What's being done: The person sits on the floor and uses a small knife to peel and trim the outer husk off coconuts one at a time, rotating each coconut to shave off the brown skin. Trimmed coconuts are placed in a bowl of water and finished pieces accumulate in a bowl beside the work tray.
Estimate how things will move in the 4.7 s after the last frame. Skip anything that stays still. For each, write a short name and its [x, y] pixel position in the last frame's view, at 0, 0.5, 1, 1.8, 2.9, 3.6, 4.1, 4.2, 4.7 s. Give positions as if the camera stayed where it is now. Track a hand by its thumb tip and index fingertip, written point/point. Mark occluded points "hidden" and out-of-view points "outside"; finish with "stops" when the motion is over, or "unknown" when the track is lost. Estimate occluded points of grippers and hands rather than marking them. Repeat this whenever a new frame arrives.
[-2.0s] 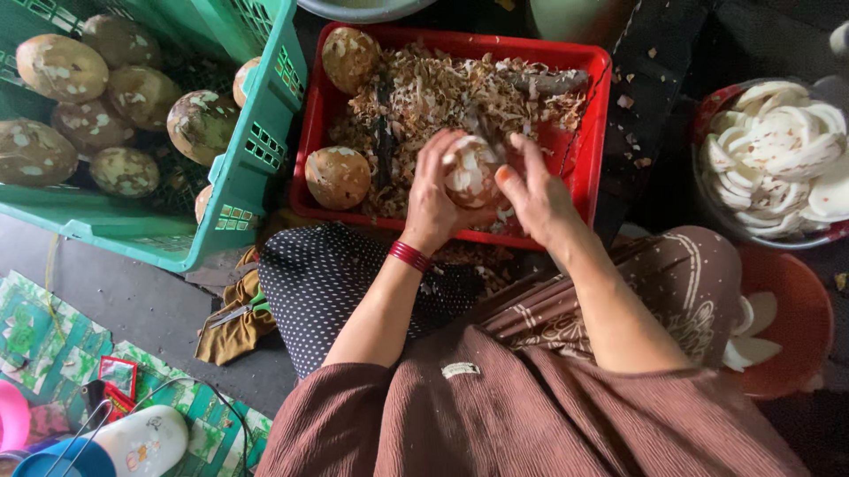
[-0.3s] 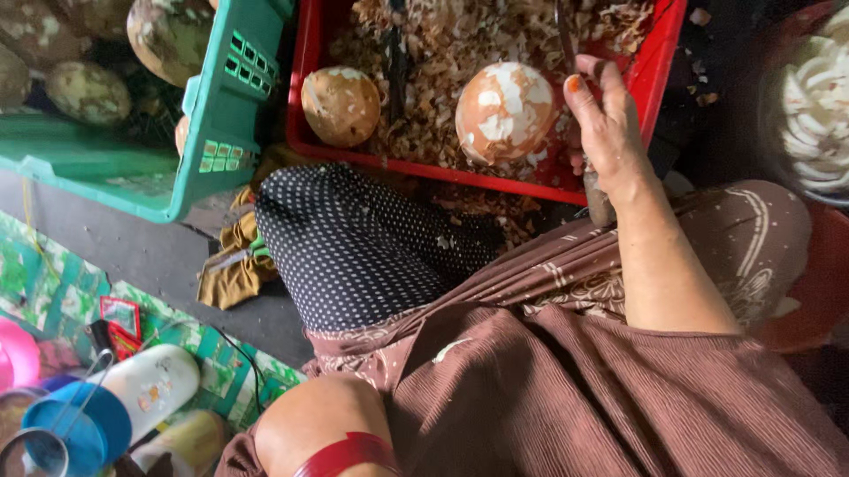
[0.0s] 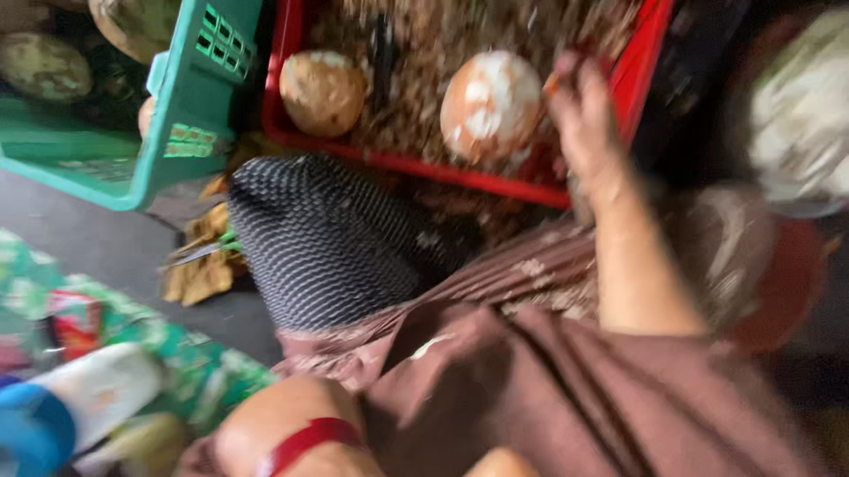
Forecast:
partly peeled coconut: [491, 106] [496, 97] [493, 112] [502, 119] [502, 119] [502, 119] [497, 109] [496, 99] [504, 102]
dark-handled metal peeler: [382, 58] [382, 58] [382, 58] [387, 55] [553, 71] [607, 81] [541, 66] [488, 113] [535, 63]
knife with dark pointed blade: [570, 99] [554, 37] [532, 28] stops
left hand: outside/[561, 452] [513, 140]/[455, 54] [503, 174]/[466, 60] [398, 83]/[380, 86] [503, 98]/[523, 25] [535, 180]/[501, 123] [515, 152]/[477, 53] [522, 128]/[487, 47] [515, 131]/[499, 48]
right hand: [554, 75]/[561, 53] [563, 59]/[571, 24] [569, 19]/outside [578, 94]/[580, 69] [587, 112]/[542, 87] [590, 88]/[573, 36] [533, 102]/[519, 78] [512, 106]/[509, 78] [532, 78]/[517, 67]

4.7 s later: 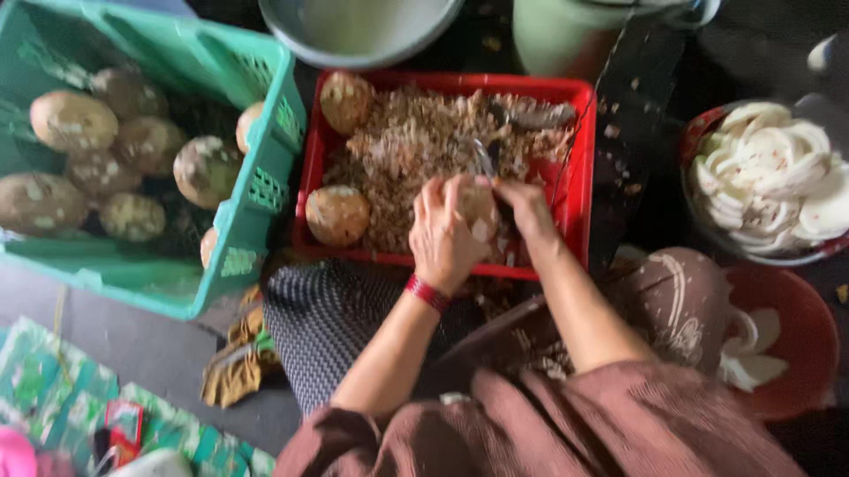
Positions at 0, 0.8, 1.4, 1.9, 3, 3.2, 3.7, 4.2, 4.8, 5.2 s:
dark-handled metal peeler: [492, 179] [486, 169] [469, 209] [486, 167] [486, 177] [501, 173] [486, 181] [465, 218] [493, 169] [495, 175]
left hand: [486, 227]/[462, 173] [493, 247]/[463, 179] [487, 223]/[467, 168] [485, 228]/[465, 172] [488, 233]/[472, 172] [490, 240]/[472, 172] [493, 212]/[469, 168] [492, 216]/[469, 165] [489, 242]/[472, 181] [492, 241]/[472, 177]
right hand: [495, 188]/[484, 181] [478, 180]/[468, 177] [482, 203]/[477, 191] [484, 186]/[476, 177] [482, 198]/[483, 184] [494, 171]/[483, 169] [483, 192]/[482, 181] [478, 210]/[477, 192] [487, 174]/[473, 186] [500, 177]/[485, 180]

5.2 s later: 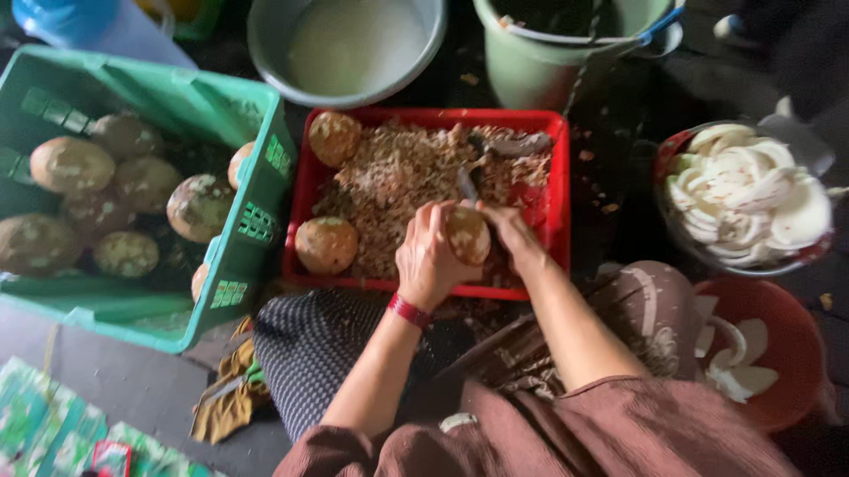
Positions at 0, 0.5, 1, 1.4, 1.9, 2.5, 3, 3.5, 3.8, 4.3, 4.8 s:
dark-handled metal peeler: [475, 201] [489, 187] [473, 196] [469, 190] [480, 198] [438, 230] [444, 235] [470, 191] [447, 221] [450, 227] [475, 186]
left hand: [475, 264]/[452, 204] [475, 264]/[442, 196] [472, 252]/[442, 198] [475, 254]/[447, 201] [483, 263]/[452, 202] [475, 237]/[448, 191] [475, 240]/[446, 187] [476, 249]/[453, 194] [476, 238]/[455, 190] [474, 230]/[445, 187] [480, 258]/[452, 194]
right hand: [481, 202]/[467, 206] [490, 203]/[476, 200] [465, 206]/[458, 193] [462, 199]/[452, 194] [478, 197]/[466, 192] [458, 228]/[462, 214] [467, 223]/[471, 210] [470, 203]/[463, 197] [462, 220]/[464, 210] [466, 215]/[464, 200] [471, 198]/[462, 194]

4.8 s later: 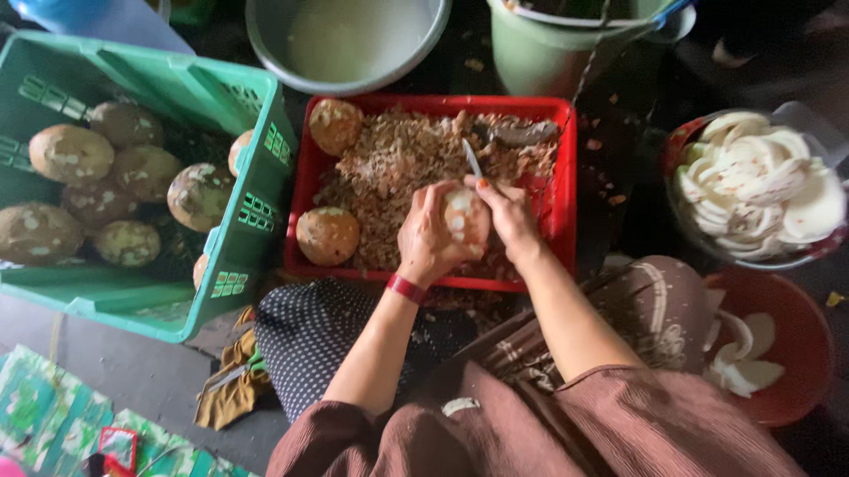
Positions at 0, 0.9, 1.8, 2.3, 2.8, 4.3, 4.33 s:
right hand: [474, 189]/[465, 185] [487, 196]/[474, 192] [487, 197]/[478, 205] stops

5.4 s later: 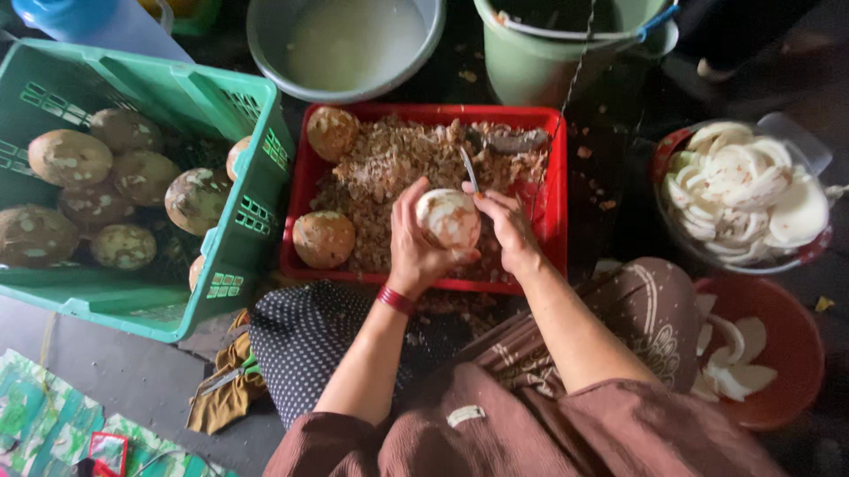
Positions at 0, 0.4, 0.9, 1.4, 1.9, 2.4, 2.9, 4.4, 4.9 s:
dark-handled metal peeler: [475, 186] [436, 222] [480, 186] [480, 188] [462, 182] [443, 194] [462, 187] [482, 184] [471, 191]
left hand: [476, 254]/[427, 185] [473, 238]/[438, 186] [479, 249]/[441, 192] [452, 245]/[424, 189] [469, 254]/[442, 193] [470, 247]/[456, 200] [468, 247]/[441, 193] [472, 249]/[447, 192] [475, 248]/[450, 201]
right hand: [482, 198]/[465, 189] [460, 214]/[460, 201] [461, 203]/[459, 198] [484, 195]/[470, 190] [456, 200]/[452, 206] [457, 209]/[456, 202] [465, 205]/[462, 194] [484, 192]/[472, 187] [466, 198]/[466, 204]

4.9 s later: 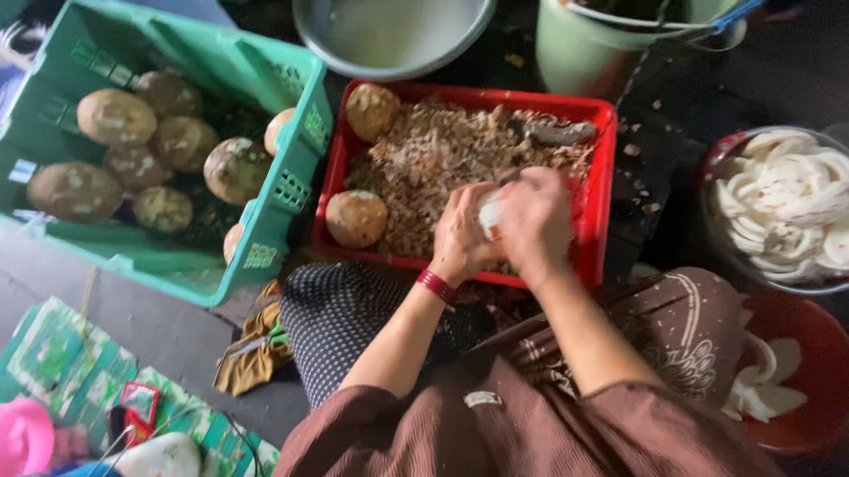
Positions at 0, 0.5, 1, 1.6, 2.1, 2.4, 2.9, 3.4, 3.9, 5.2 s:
dark-handled metal peeler: [515, 183] [527, 176] [533, 174] [502, 184] [498, 182] [494, 173] [504, 179] [517, 179] [475, 211] [483, 204]
left hand: [512, 241]/[490, 191] [510, 251]/[494, 189] [499, 258]/[501, 182] [499, 255]/[465, 187] [504, 239]/[479, 192] [505, 244]/[481, 189] [505, 255]/[485, 185] [501, 248]/[491, 181] [502, 228]/[498, 187] [509, 219]/[488, 169]
right hand: [509, 189]/[508, 196] [530, 179]/[517, 176] [530, 177]/[520, 170] [513, 194]/[498, 187] [496, 190]/[485, 193] [489, 188]/[480, 184] [497, 186]/[495, 180] [510, 197]/[502, 202] [489, 207]/[496, 195] [500, 203]/[503, 192]

